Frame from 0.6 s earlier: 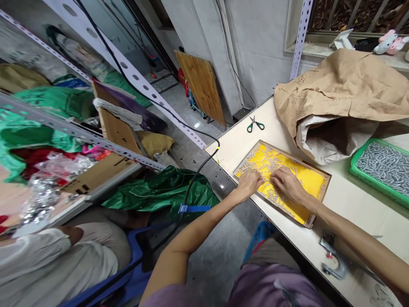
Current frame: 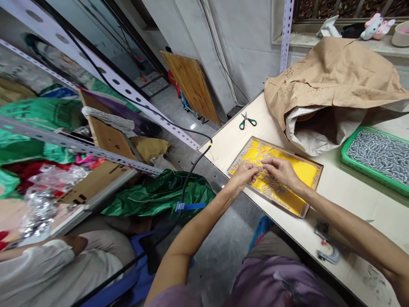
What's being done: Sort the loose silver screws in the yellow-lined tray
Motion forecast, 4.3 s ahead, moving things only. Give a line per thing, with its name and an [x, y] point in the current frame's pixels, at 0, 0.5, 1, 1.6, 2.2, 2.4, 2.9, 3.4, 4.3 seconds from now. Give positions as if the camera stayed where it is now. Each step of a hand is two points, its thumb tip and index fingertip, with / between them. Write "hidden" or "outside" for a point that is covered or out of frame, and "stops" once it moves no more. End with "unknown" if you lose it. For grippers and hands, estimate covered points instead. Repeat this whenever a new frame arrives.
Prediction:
small bunch of silver screws: [261, 165] hidden hidden hidden [249, 167] [249, 167] [266, 166] [278, 167] [266, 170]
left hand: [263, 167]/[259, 173] [251, 181]/[247, 179] [252, 171]/[251, 174] [250, 177]/[252, 179] [250, 168]/[250, 169] [250, 169]/[251, 170] [267, 169]/[266, 170] [285, 172]/[277, 171] [271, 173]/[270, 168]
right hand: [263, 165]/[258, 164] [271, 182]/[267, 180] [269, 189]/[266, 189] [280, 175]/[277, 176] [266, 176]/[266, 177] [264, 178]/[264, 180] [265, 167]/[262, 166] [277, 166]/[276, 168] [287, 183]/[284, 187]

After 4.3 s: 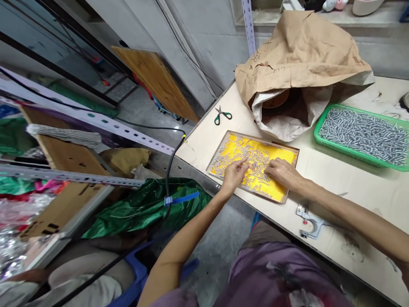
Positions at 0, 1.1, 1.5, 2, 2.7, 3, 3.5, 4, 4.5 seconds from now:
small bunch of silver screws: [245, 162] [252, 157] [251, 163] [255, 168] [264, 164] [263, 161] [249, 165] [253, 174] [242, 162]
left hand: [251, 164]/[250, 159] [255, 155]/[253, 162] [251, 165]/[253, 165] [257, 169]/[259, 171] [270, 166]/[263, 162] [265, 160]/[262, 159] [254, 166]/[248, 165] [257, 174]/[252, 174] [248, 162]/[243, 162]
right hand: [268, 172]/[267, 176] [263, 162]/[263, 163] [267, 177]/[269, 177] [266, 178]/[267, 180] [261, 164]/[266, 165] [261, 160]/[266, 163] [266, 179]/[271, 178] [263, 178]/[264, 177] [268, 173]/[264, 171]

